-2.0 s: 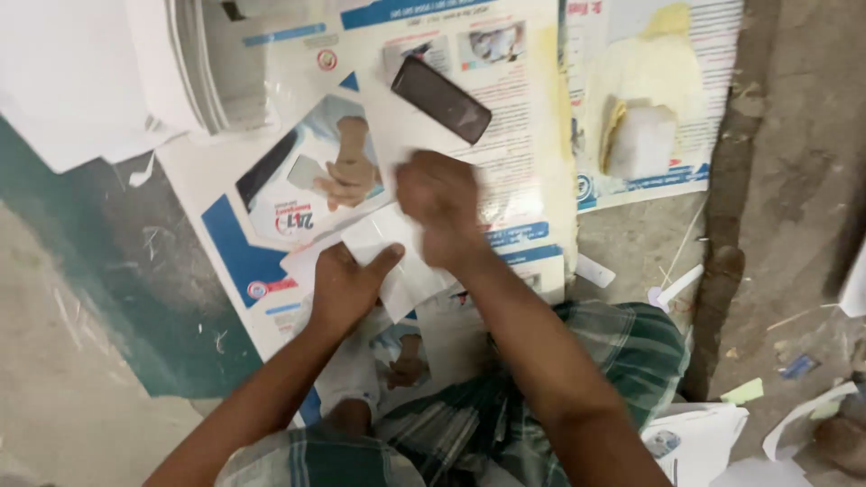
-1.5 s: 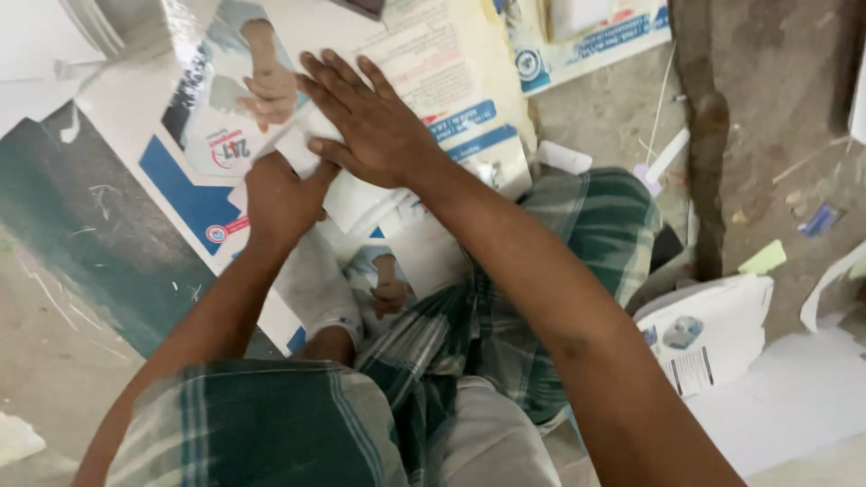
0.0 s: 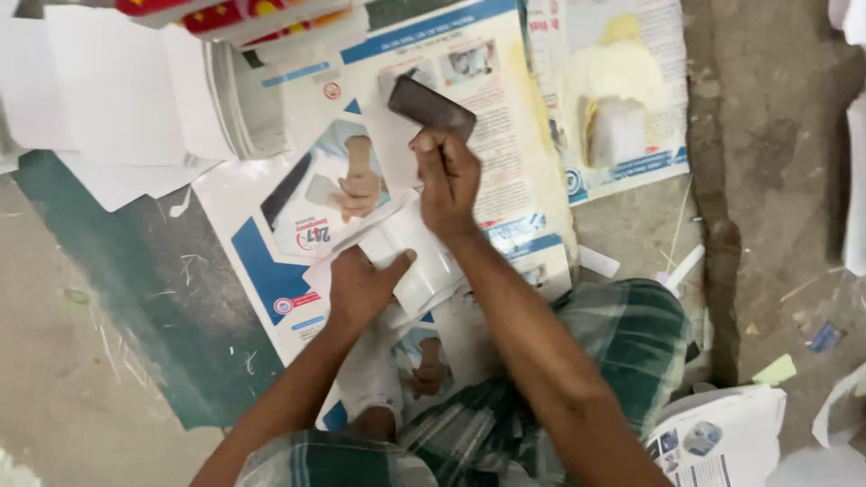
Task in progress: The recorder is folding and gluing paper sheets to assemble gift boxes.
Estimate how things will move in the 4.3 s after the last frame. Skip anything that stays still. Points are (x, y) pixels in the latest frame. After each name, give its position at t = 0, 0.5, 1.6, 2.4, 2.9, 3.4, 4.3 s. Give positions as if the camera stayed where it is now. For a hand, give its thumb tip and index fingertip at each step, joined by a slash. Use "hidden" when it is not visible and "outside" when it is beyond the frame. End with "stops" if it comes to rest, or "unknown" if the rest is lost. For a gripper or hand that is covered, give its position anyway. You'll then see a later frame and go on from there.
dark rectangular creasing block: (432, 110) (473, 202) (433, 194) (462, 236) (447, 263) (432, 280) (362, 65)
stack of white folded paper sheets: (399, 260) (395, 247) (397, 258) (392, 225) (386, 238) (384, 267) (402, 243)
left hand: (414, 240)/(392, 230) (405, 248)/(393, 257) (412, 232)/(382, 213) (413, 226)/(389, 234) (390, 237)/(370, 246) (390, 248)/(372, 228) (402, 244)/(387, 235)
right hand: (413, 141)/(411, 144) (462, 200)/(468, 163) (428, 190)/(438, 147) (466, 227)/(481, 188) (441, 262)/(457, 228) (426, 281)/(434, 247) (383, 114)/(373, 70)

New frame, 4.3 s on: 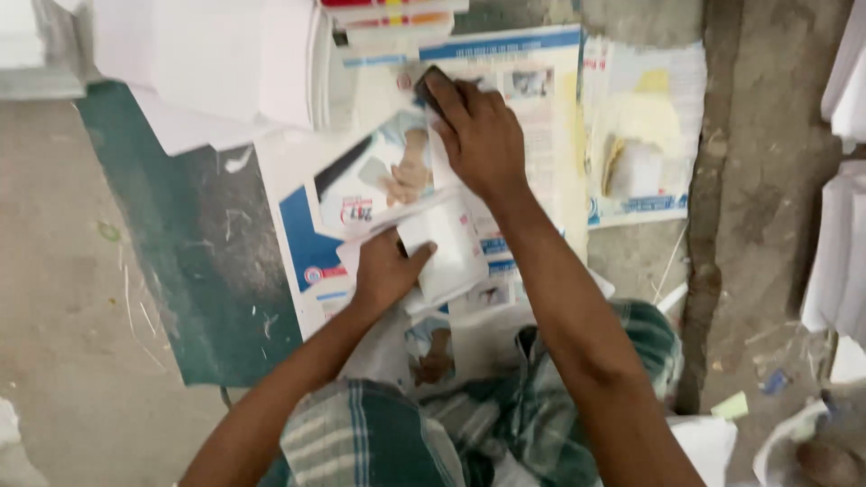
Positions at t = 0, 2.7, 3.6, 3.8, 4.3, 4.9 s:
stack of white folded paper sheets: (428, 252) (400, 251) (399, 257) (400, 253) (397, 263) (395, 269)
right hand: (443, 139)/(445, 103) (417, 277)/(413, 227) (444, 241)/(448, 203) (447, 240)/(451, 206) (451, 235)/(448, 205) (445, 237)/(442, 206)

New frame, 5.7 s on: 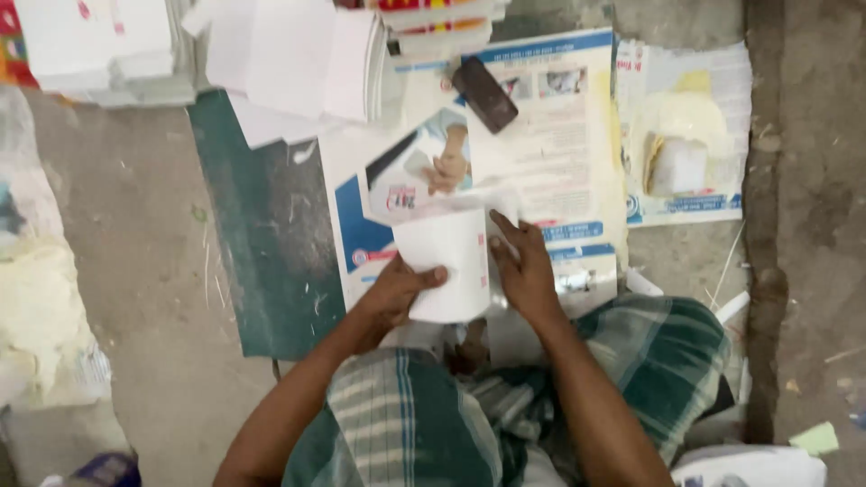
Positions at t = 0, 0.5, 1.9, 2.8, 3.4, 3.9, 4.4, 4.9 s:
stack of white folded paper sheets: (447, 261) (438, 247) (410, 254) (439, 234) (454, 248) (451, 241) stops
left hand: (444, 265)/(445, 236) (440, 260)/(440, 221) (366, 261)/(363, 242) (446, 284)/(470, 257) (480, 217)/(476, 228) (480, 213)/(472, 198) (484, 211)/(467, 208) (485, 212)/(466, 214)
right hand: (497, 245)/(494, 209) (485, 243)/(486, 206) (462, 285)/(473, 234) (499, 250)/(529, 211) (491, 280)/(492, 269) stops

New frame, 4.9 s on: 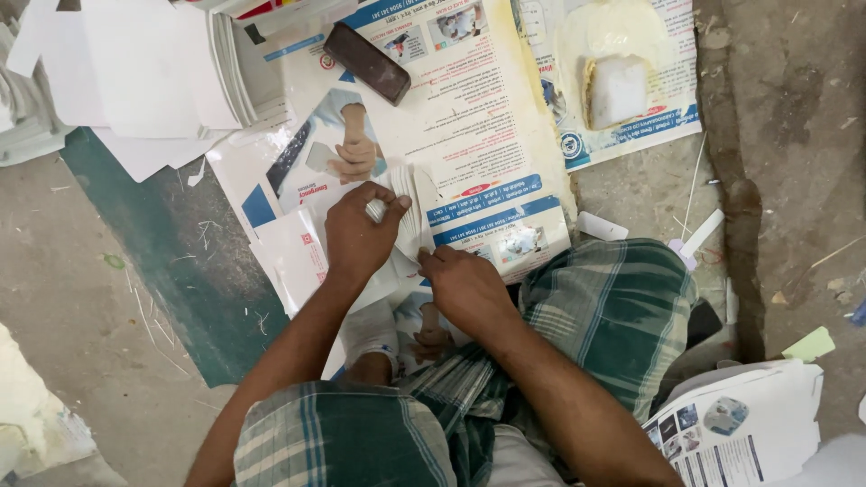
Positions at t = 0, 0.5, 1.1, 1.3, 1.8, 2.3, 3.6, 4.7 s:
stack of white folded paper sheets: (372, 239) (364, 246) (348, 257) (348, 256) (364, 266) (358, 267) (360, 277) (355, 281)
left hand: (405, 200)/(388, 204) (359, 217)/(318, 168) (324, 276)/(330, 255) (330, 270)/(334, 256) (347, 282)/(358, 244) (352, 280)/(357, 240) (350, 282)/(362, 241) (349, 281)/(356, 235)
right hand: (427, 278)/(421, 257) (411, 286)/(432, 235) (369, 282)/(379, 234) (376, 277)/(385, 226) (403, 256)/(407, 208) (396, 262)/(389, 217) (398, 246)/(388, 211) (398, 247)/(394, 205)

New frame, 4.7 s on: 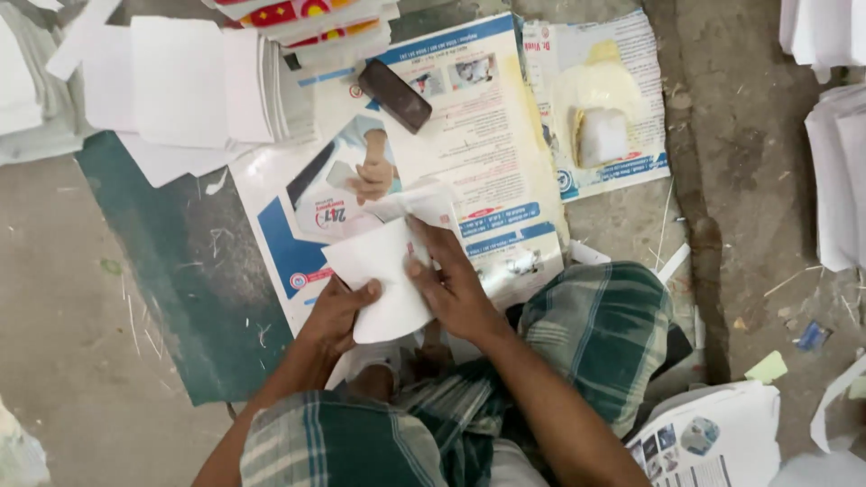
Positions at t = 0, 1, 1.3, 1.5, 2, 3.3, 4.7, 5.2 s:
stack of white folded paper sheets: (383, 275) (383, 280) (385, 262) (388, 255) (384, 297) (386, 256) stops
right hand: (426, 244)/(424, 208) (431, 246)/(425, 211) (420, 260)/(417, 221) (435, 244)/(434, 209) (423, 278)/(428, 231) (419, 250)/(416, 211) (425, 248)/(422, 213) (437, 241)/(427, 203)

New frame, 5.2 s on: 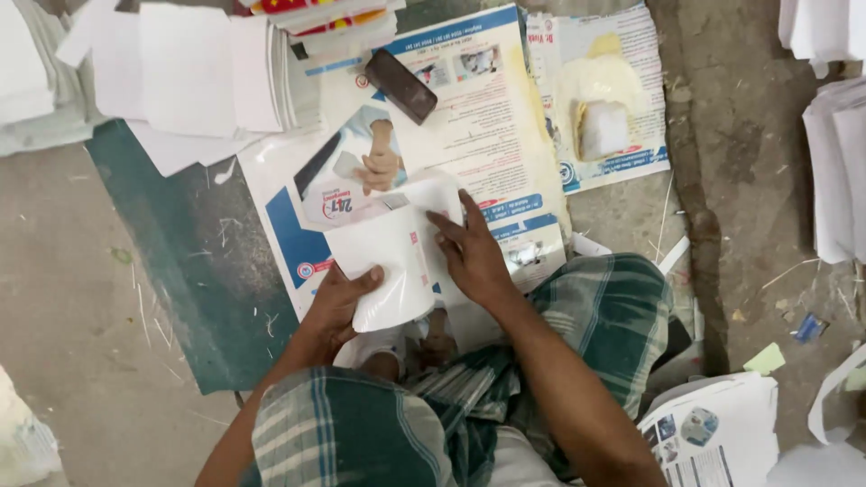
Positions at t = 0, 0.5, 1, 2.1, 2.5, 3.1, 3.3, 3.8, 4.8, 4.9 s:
stack of white folded paper sheets: (388, 261) (385, 269) (382, 271) (364, 258) (379, 275) (395, 267) (394, 264) (398, 260) (372, 261) (380, 253)
left hand: (382, 272)/(377, 242) (380, 272)/(380, 242) (381, 273)/(380, 239) (339, 260)/(345, 244) (358, 278)/(358, 259) (379, 283)/(390, 258) (379, 280)/(387, 251) (383, 277)/(397, 247) (343, 276)/(344, 244) (335, 278)/(338, 246)
right hand: (438, 243)/(428, 207) (429, 247)/(426, 214) (427, 254)/(424, 214) (444, 245)/(433, 209) (421, 262)/(424, 233) (433, 253)/(430, 214) (424, 265)/(423, 223) (432, 251)/(428, 214) (421, 265)/(415, 223) (432, 257)/(426, 217)

